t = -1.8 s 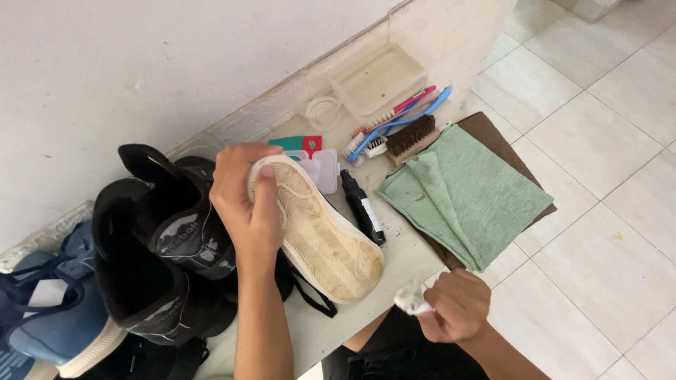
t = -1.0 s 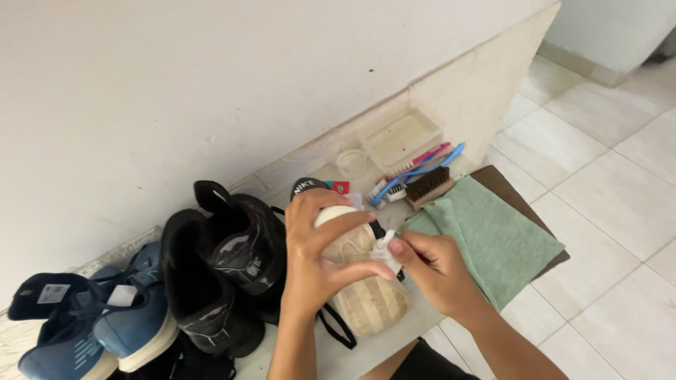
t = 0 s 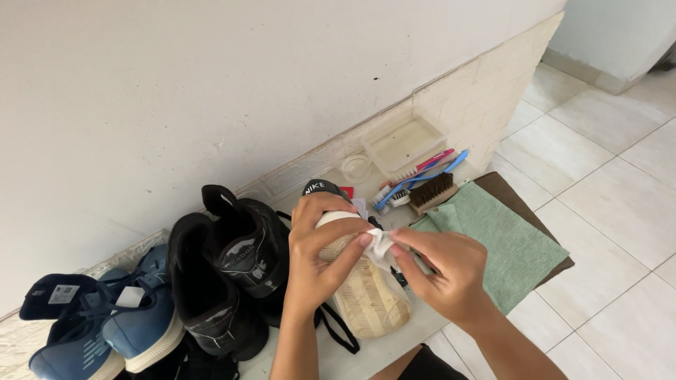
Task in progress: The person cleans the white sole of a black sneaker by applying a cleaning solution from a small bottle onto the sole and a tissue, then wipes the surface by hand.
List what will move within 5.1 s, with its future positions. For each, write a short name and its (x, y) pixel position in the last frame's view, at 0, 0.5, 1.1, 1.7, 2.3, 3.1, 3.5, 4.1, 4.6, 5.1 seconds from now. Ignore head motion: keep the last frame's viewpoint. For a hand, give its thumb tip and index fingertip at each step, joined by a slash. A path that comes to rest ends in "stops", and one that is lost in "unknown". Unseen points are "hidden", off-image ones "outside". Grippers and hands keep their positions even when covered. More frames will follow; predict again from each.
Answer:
black Nike sneaker with white sole: (357, 272) (357, 276) (356, 276) (355, 279) (346, 281) (344, 284) stops
white tissue: (379, 246) (384, 239) (363, 233) (367, 226) (364, 224) (363, 228) (362, 228) (362, 230) (363, 232) (366, 237)
small black spray bottle: (395, 269) (395, 269) (395, 269) (419, 247) (391, 263) (387, 258) (384, 260) (386, 256) (383, 260) (404, 273)
thin pink cleaning pick: hidden hidden (475, 235) (449, 240) stops
left hand: (369, 231)/(372, 230) (375, 235)/(365, 233) (351, 224)/(345, 223) (353, 216)/(349, 226) (353, 221)/(350, 225) (355, 225)/(351, 231) (355, 228)/(351, 234) (355, 227)/(351, 236) (356, 230)/(354, 234) (360, 240)/(355, 237)
right hand: (395, 243)/(394, 236) (397, 216)/(396, 215) (421, 229)/(417, 224) (404, 232)/(415, 192) (387, 257)/(387, 231) (389, 250)/(392, 228) (382, 253)/(385, 246) (388, 255)/(392, 234) (385, 257)/(386, 238) (395, 259)/(425, 223)

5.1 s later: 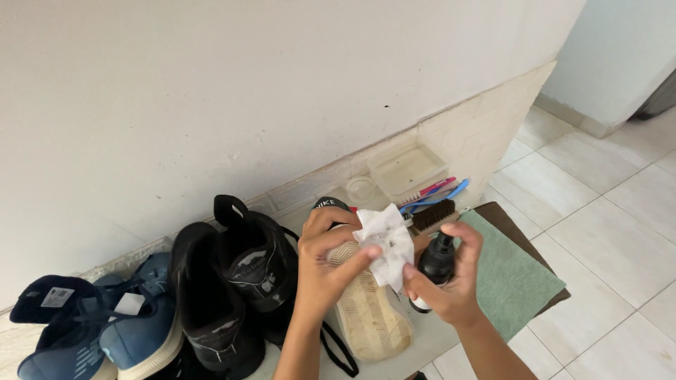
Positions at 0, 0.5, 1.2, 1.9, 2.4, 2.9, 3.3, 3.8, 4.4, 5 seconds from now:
small black spray bottle: (434, 270) (410, 286) (402, 280) (400, 279) (400, 279) (398, 279) (407, 267) (405, 267) (399, 274) (398, 277)
right hand: (407, 269)/(440, 235) (403, 301)/(405, 276) (399, 293)/(394, 274) (398, 294)/(391, 276) (397, 293)/(390, 276) (394, 294)/(389, 277) (397, 270)/(413, 236) (391, 274)/(406, 236) (374, 216)/(380, 182) (367, 245)/(367, 191)

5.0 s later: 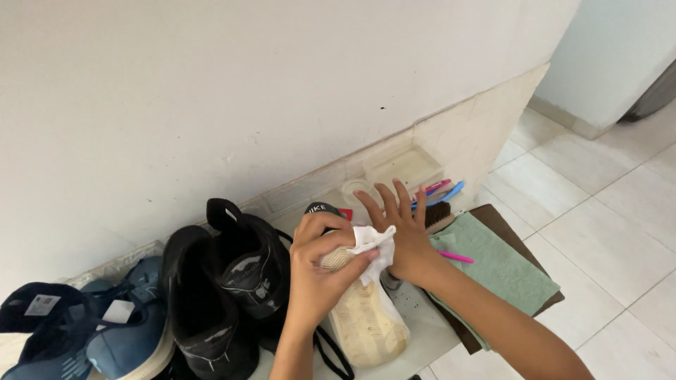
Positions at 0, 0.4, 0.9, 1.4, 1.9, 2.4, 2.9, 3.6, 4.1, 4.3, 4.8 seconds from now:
small black spray bottle: (391, 279) (392, 280) (391, 278) (395, 276) (393, 280) (401, 265) (399, 272) (396, 269) (409, 268) (412, 288) (398, 286)
left hand: (377, 249)/(368, 245) (378, 249)/(368, 244) (379, 247)/(367, 246) (379, 252)/(368, 250) (381, 253)/(372, 249) (383, 256)/(372, 253) (382, 254)/(371, 251) (382, 252)/(368, 253) (386, 254)/(369, 259) (388, 254)/(373, 257) (388, 259)/(374, 262)
right hand: (360, 246)/(359, 192) (366, 253)/(362, 203) (359, 239)/(356, 206) (363, 215)/(368, 180) (359, 229)/(358, 197) (366, 203)/(365, 172) (354, 219)/(359, 185) (385, 198)/(375, 180) (401, 278)/(418, 250) (401, 297)/(409, 284) (394, 289)/(396, 276)

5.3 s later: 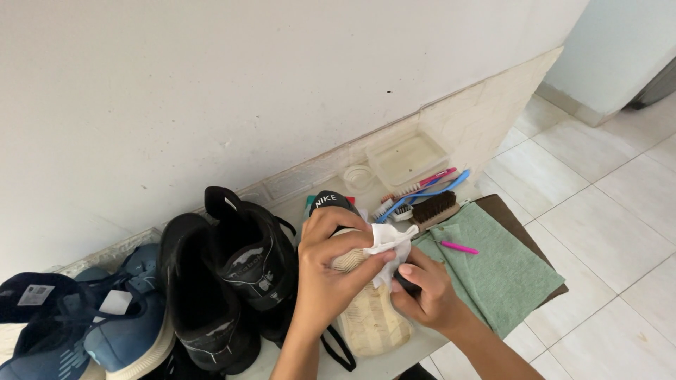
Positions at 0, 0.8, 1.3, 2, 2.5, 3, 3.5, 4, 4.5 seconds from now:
black Nike sneaker with white sole: (362, 289) (363, 290) (368, 289) (371, 290) (373, 288) (375, 286) (368, 279) (359, 275) (362, 276)
white tissue: (391, 247) (386, 242) (390, 245) (399, 257) (402, 245) (402, 247) (431, 254) (388, 311) (387, 307)
thin pink cleaning pick: (459, 247) (475, 252) (439, 245) hidden hidden hidden hidden (466, 316) (464, 313)
left hand: (395, 249)/(378, 253) (387, 245)/(371, 247) (393, 249)/(378, 249) (401, 253)/(382, 255) (400, 249)/(391, 231) (411, 270)/(396, 239) (416, 286)/(396, 230) (385, 248)/(385, 225) (375, 243)/(381, 228)
right hand: (398, 282)/(404, 266) (421, 252)/(424, 237) (432, 251)/(422, 235) (407, 284)/(414, 277) (405, 250)/(402, 236) (408, 260)/(399, 234) (435, 259)/(429, 253) (415, 305)/(396, 312) (409, 302)/(398, 310)

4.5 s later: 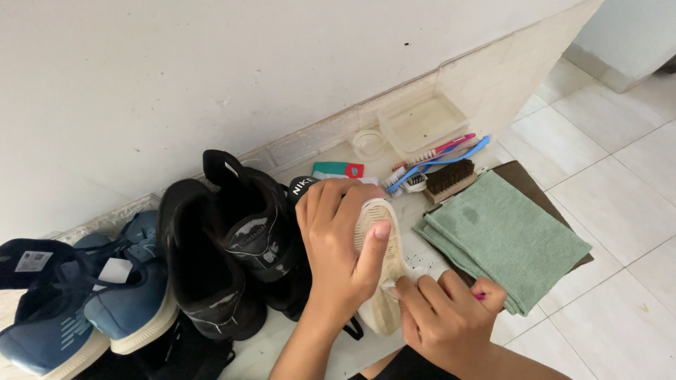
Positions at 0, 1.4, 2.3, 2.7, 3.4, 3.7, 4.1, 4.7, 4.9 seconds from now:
black Nike sneaker with white sole: (365, 255) (369, 252) (368, 247) (373, 250) (375, 246) (376, 247) (380, 251) stops
white tissue: (392, 285) (402, 284) (392, 295) (408, 279) (396, 290) (395, 285) (401, 283) (398, 290) (394, 292)
thin pink cleaning pick: (478, 297) (489, 296) (471, 305) (478, 309) (489, 315) (494, 317) stops
left hand: (382, 220)/(388, 202) (388, 221)/(387, 198) (394, 216)/(387, 192) (383, 227)/(387, 193) (386, 258)/(387, 192) (386, 262)/(389, 193) (383, 269)/(391, 196) (391, 283)/(395, 195) (396, 286)/(395, 197)
right hand: (416, 281)/(404, 288) (414, 278)/(419, 290) (411, 286)/(403, 292) (432, 278)/(423, 290) (413, 283)/(407, 291) (425, 280)/(417, 308) (420, 284)/(415, 293) (418, 284)/(409, 291) (424, 285)/(416, 314)

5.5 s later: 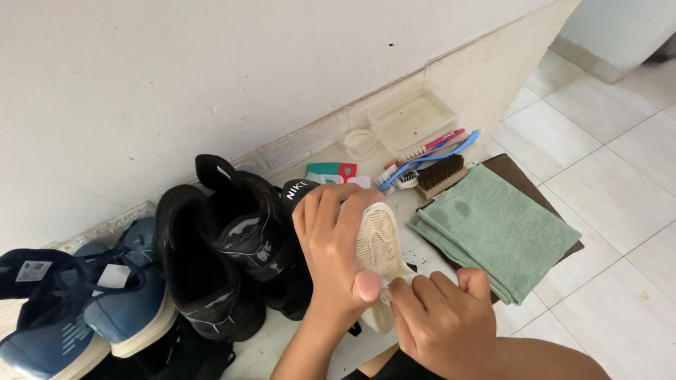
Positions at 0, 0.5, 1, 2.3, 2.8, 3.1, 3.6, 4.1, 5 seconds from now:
black Nike sneaker with white sole: (367, 258) (365, 257) (367, 260) (370, 261) (374, 261) (374, 260) (374, 258) (372, 260) (379, 245)
white tissue: (389, 291) (390, 284) (391, 289) (383, 291) (385, 289) (389, 283) (383, 286) (405, 263) (428, 267)
left hand: (371, 292)/(383, 200) (362, 286)/(380, 199) (372, 305)/(383, 203) (373, 321)/(382, 204) (372, 328)/(386, 206) (342, 335)/(394, 201) (354, 340)/(391, 201) (335, 334)/(391, 203) (346, 310)/(381, 195)
right hand: (406, 282)/(406, 298) (416, 280)/(413, 301) (409, 284)/(407, 303) (411, 288)/(410, 317) (409, 291)/(413, 317) (410, 281)/(412, 297) (415, 286)/(412, 309) (419, 260)/(426, 286) (422, 273)/(415, 275)

